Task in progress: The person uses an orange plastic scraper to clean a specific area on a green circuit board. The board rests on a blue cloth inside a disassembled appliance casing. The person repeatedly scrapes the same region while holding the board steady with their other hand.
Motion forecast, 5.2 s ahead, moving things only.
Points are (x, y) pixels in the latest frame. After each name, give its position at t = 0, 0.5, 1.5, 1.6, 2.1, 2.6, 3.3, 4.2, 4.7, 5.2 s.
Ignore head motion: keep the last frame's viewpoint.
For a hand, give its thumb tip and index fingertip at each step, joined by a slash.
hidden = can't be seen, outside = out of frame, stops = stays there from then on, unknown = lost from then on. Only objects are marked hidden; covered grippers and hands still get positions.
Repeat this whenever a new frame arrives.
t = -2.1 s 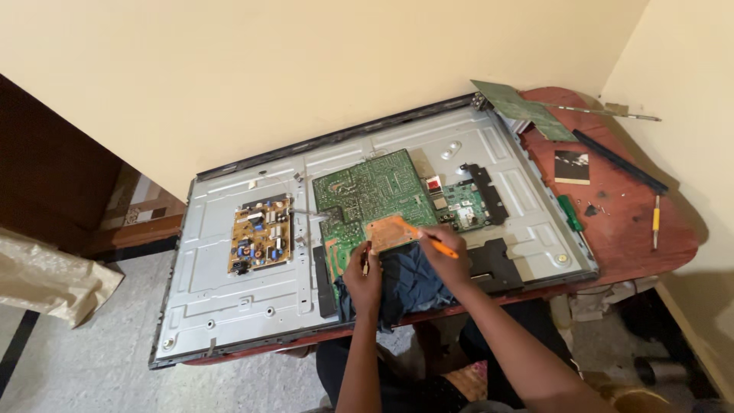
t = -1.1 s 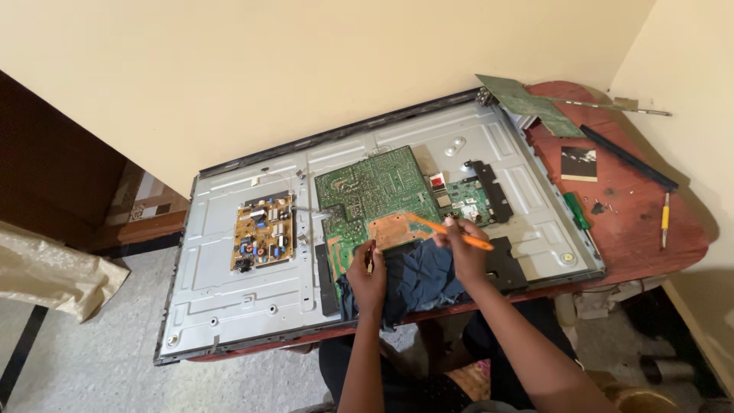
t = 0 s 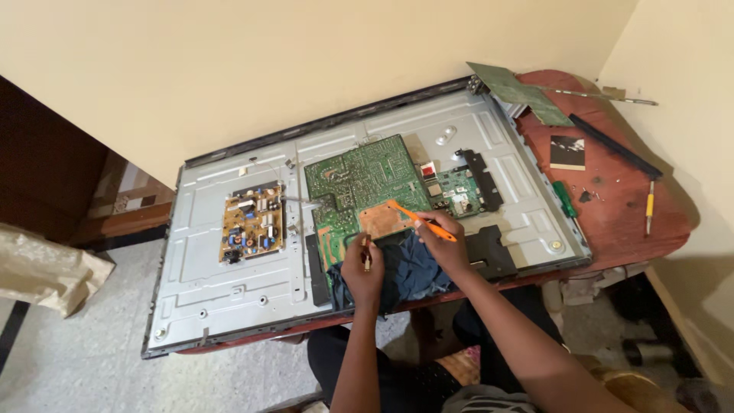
orange toothbrush: (422, 221) (421, 222) (403, 233) (401, 236) (391, 230) (401, 232) (423, 230) (406, 235) (410, 235) (416, 235)
right hand: (418, 224)/(417, 216) (418, 225)/(418, 217) (400, 241)/(402, 228) (396, 246)/(398, 232) (396, 245)/(393, 227) (411, 234)/(403, 227) (432, 226)/(423, 228) (413, 240)/(410, 233) (416, 238)/(414, 233) (423, 237)/(421, 234)

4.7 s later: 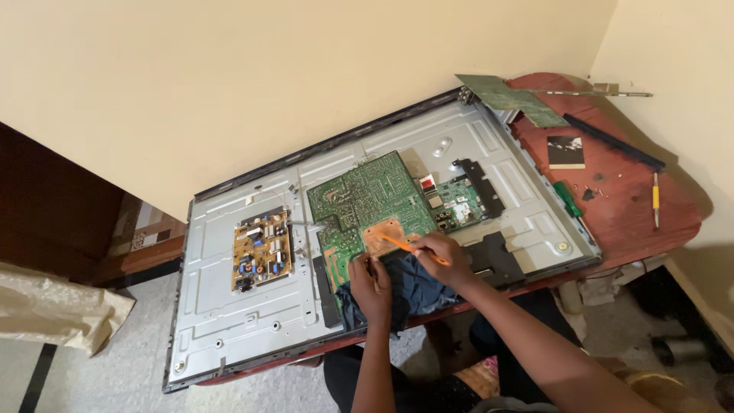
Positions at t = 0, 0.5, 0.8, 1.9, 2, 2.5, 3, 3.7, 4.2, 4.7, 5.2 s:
small thin metal tool: (373, 273) (374, 272) (374, 271) (382, 268) (382, 270) (376, 257) (364, 248) (359, 222) (356, 205) (360, 200) hidden
left hand: (374, 258)/(369, 255) (375, 258)/(371, 256) (377, 258)/(372, 256) (386, 257)/(381, 262) (387, 255)/(381, 260) (379, 247)/(374, 247) (375, 249)/(371, 250) (371, 210)/(364, 218) (371, 206)/(369, 205) (373, 207)/(364, 205) (352, 190)/(363, 192)

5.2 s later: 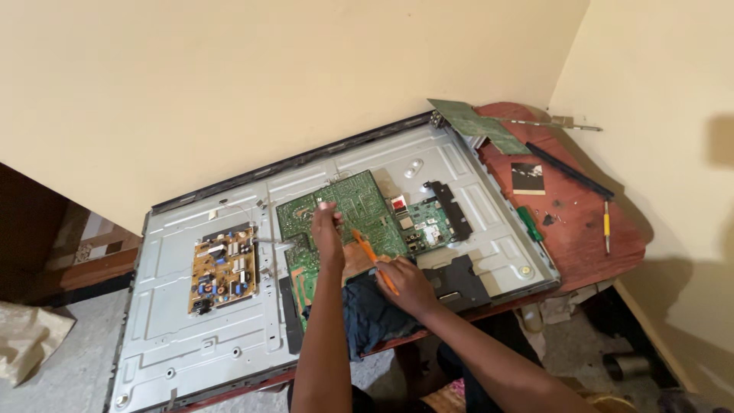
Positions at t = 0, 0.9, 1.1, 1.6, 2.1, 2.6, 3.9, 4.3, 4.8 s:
left hand: (325, 208)/(336, 210) (321, 203)/(339, 222) (337, 205)/(350, 225) (330, 208)/(340, 227) (326, 211)/(335, 230) (339, 222)/(350, 239) (351, 268)/(349, 266) (356, 275)/(354, 271) (360, 279)/(357, 276)

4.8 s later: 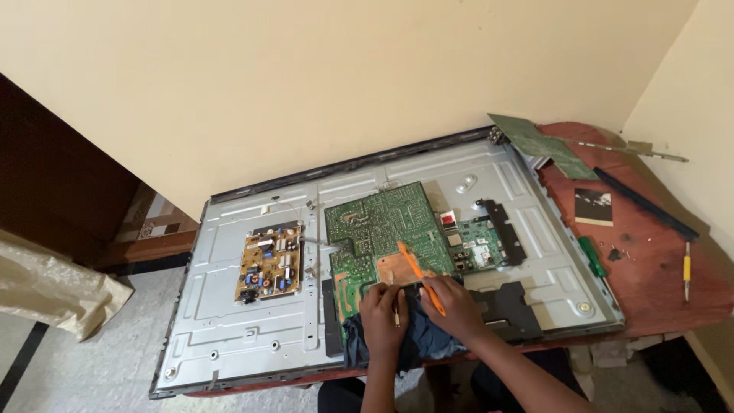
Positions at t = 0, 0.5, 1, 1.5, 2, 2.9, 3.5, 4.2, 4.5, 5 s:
left hand: (401, 292)/(398, 288) (400, 290)/(396, 285) (399, 290)/(395, 286) (400, 293)/(396, 287) (398, 290)/(395, 291) (397, 289)/(393, 284) (396, 291)/(392, 289) (397, 292)/(395, 287) (398, 295)/(395, 288) (387, 291)/(383, 287)

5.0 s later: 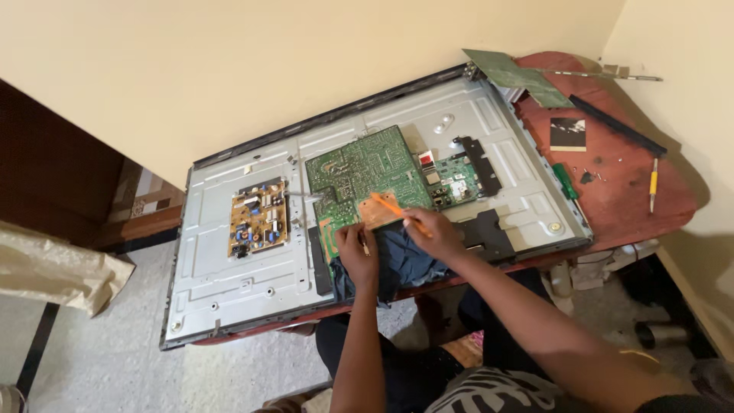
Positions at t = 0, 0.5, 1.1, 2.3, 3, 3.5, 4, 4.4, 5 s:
orange toothbrush: (401, 215) (402, 207) (414, 215) (419, 218) (412, 206) (417, 209) (403, 221) (405, 226) (399, 223)
right hand: (408, 223)/(406, 215) (408, 218)/(405, 209) (420, 213)/(416, 213) (428, 216)/(425, 217) (416, 214)/(414, 206) (418, 216)/(417, 209) (406, 225)/(409, 223) (399, 235)/(400, 223) (396, 231)/(395, 220)

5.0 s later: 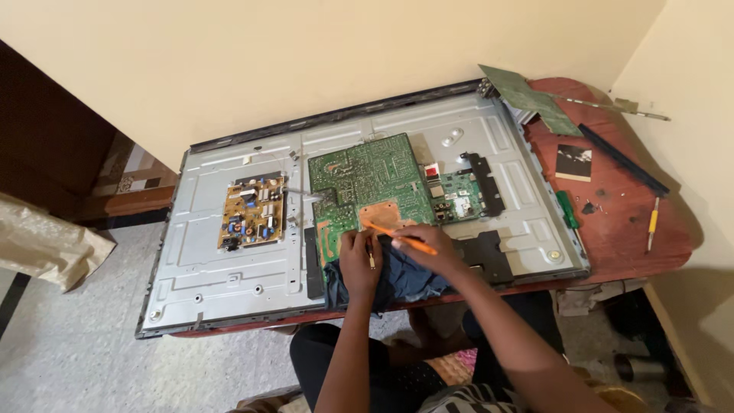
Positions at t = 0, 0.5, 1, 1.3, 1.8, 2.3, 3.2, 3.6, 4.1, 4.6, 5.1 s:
orange toothbrush: (400, 236) (398, 227) (400, 224) (404, 226) (401, 229) (422, 224) (411, 229) (405, 223) (419, 224) (429, 236) (411, 230)
right hand: (396, 244)/(397, 233) (403, 234)/(396, 222) (405, 232)/(399, 224) (409, 233)/(404, 223) (409, 231)/(405, 221) (428, 226)/(420, 224) (422, 232)/(414, 230) (412, 235)/(408, 225) (418, 229)/(413, 224) (443, 230)/(434, 233) (416, 232)/(413, 230)

